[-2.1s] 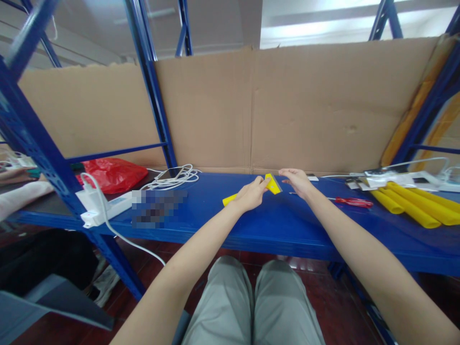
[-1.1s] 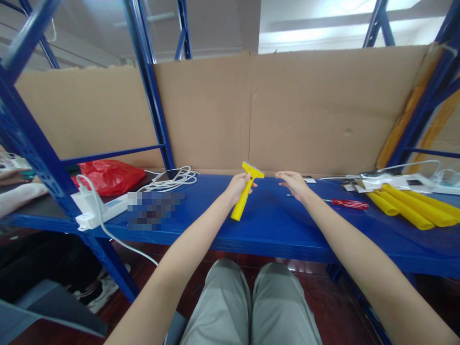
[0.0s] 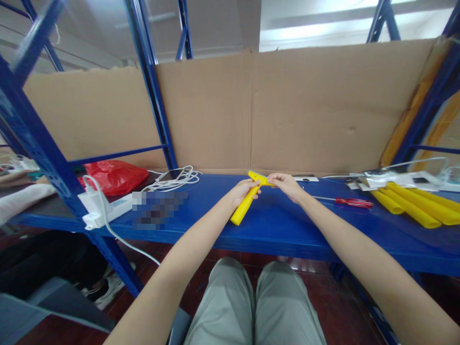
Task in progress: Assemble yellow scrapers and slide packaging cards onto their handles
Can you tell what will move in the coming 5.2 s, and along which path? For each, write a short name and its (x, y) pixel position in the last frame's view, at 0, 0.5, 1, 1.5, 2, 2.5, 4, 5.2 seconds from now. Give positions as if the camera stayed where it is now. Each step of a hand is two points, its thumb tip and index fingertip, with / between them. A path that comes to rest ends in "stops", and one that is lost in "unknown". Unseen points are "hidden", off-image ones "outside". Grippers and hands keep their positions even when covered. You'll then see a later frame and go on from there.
yellow scraper: (249, 196) (249, 198) (250, 198) (250, 200) (249, 198) (247, 196) (243, 191) (243, 189)
left hand: (259, 183)/(261, 180) (259, 186)/(261, 183) (259, 185)/(262, 183) (260, 187)/(263, 184) (259, 187)/(262, 183) (259, 184)/(260, 180) (257, 176)/(258, 176) (261, 172)/(256, 174)
right hand: (267, 180)/(268, 182) (267, 181)/(268, 183) (266, 183)/(268, 180) (266, 185)/(267, 183) (265, 185)/(267, 183) (268, 181)/(266, 183) (272, 172)/(273, 174) (267, 174)/(267, 177)

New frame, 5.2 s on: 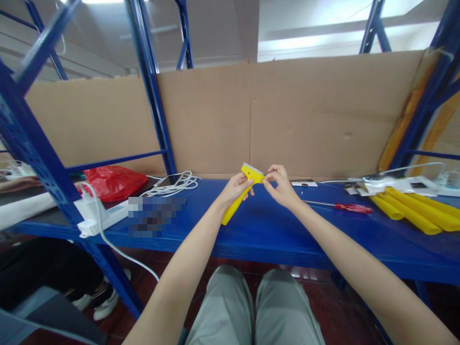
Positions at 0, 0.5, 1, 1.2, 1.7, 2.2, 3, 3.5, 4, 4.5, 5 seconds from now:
yellow scraper: (241, 195) (243, 195) (242, 196) (242, 196) (243, 197) (242, 199) (237, 201) (237, 206) stops
red-handled screwdriver: (339, 206) (339, 206) (339, 206) (339, 206) (339, 206) (339, 206) (339, 206) (330, 204) (323, 203) (302, 199) (305, 200)
left hand: (259, 178)/(255, 179) (260, 180)/(256, 179) (260, 180)/(256, 179) (259, 180)/(255, 180) (254, 182)/(254, 182) (256, 184)/(254, 181) (249, 187)/(248, 184) (249, 194)/(248, 189) stops
right hand: (265, 180)/(266, 183) (263, 180)/(265, 183) (260, 181)/(261, 178) (260, 180)/(261, 180) (260, 182)/(262, 185) (260, 183)/(263, 186) (271, 188)/(273, 189) unknown

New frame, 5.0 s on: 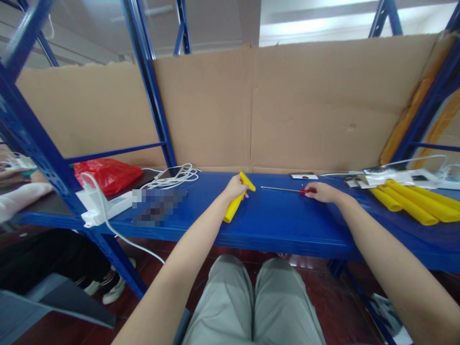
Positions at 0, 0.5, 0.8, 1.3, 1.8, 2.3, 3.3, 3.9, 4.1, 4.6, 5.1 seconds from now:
red-handled screwdriver: (305, 192) (298, 193) (298, 193) (298, 192) (298, 193) (297, 191) (293, 189) stops
right hand: (304, 193)/(304, 195) (295, 194)/(299, 196) (296, 194)/(299, 195) (296, 194)/(299, 195) (296, 194)/(299, 196) (296, 194)/(299, 195) (291, 190)/(291, 189) (290, 191)/(292, 193) (290, 193)/(292, 191) (289, 195)/(292, 194) (289, 193)/(293, 196)

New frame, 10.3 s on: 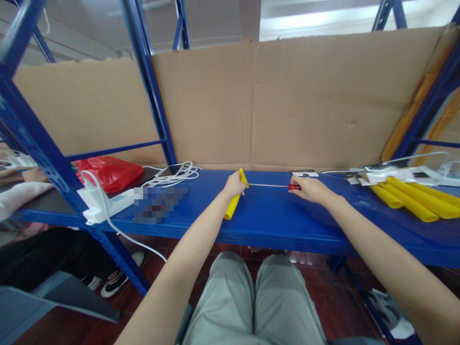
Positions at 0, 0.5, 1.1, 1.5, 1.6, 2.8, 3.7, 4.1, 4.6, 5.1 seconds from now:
yellow scraper: (236, 197) (235, 197) (235, 197) (235, 197) (235, 197) (242, 196) (245, 193) stops
red-handled screwdriver: (291, 187) (291, 188) (291, 187) (291, 189) (291, 189) (305, 189) (319, 191) (314, 191) stops
left hand: (243, 185)/(244, 179) (242, 185)/(243, 179) (243, 185)/(244, 179) (243, 185)/(244, 179) (243, 185)/(244, 179) (253, 187)/(259, 179) (256, 186)/(258, 175) (256, 183)/(254, 176) stops
right hand: (290, 188)/(292, 188) (289, 190)/(289, 190) (288, 189)/(288, 190) (290, 190)/(293, 191) (290, 191)/(293, 191) (302, 192)/(302, 192) (317, 186)/(314, 188) (307, 181)/(306, 185) (302, 180)/(304, 182) (302, 182)/(300, 178)

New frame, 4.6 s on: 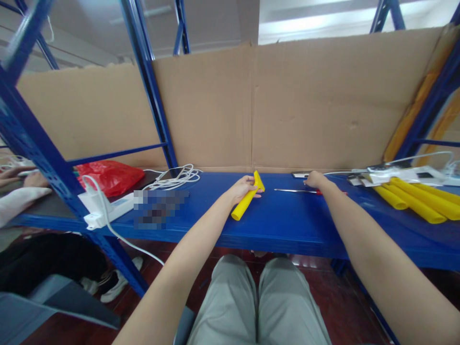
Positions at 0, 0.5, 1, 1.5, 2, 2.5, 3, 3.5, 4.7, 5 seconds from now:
left hand: (258, 188)/(256, 178) (256, 187)/(255, 179) (258, 187)/(254, 181) (258, 188)/(255, 182) (263, 189)/(262, 184) (265, 189)/(262, 184) (265, 190)/(263, 185) (264, 191)/(262, 185) (258, 187)/(255, 181) (256, 185)/(253, 179)
right hand: (303, 181)/(306, 183) (304, 183)/(302, 180) (300, 188)/(299, 186) (294, 186)/(293, 189) (262, 177)/(264, 178) (261, 180)/(263, 180) (262, 182)/(263, 182) (261, 181)/(263, 178) (270, 180)/(268, 178) (282, 179)/(278, 179)

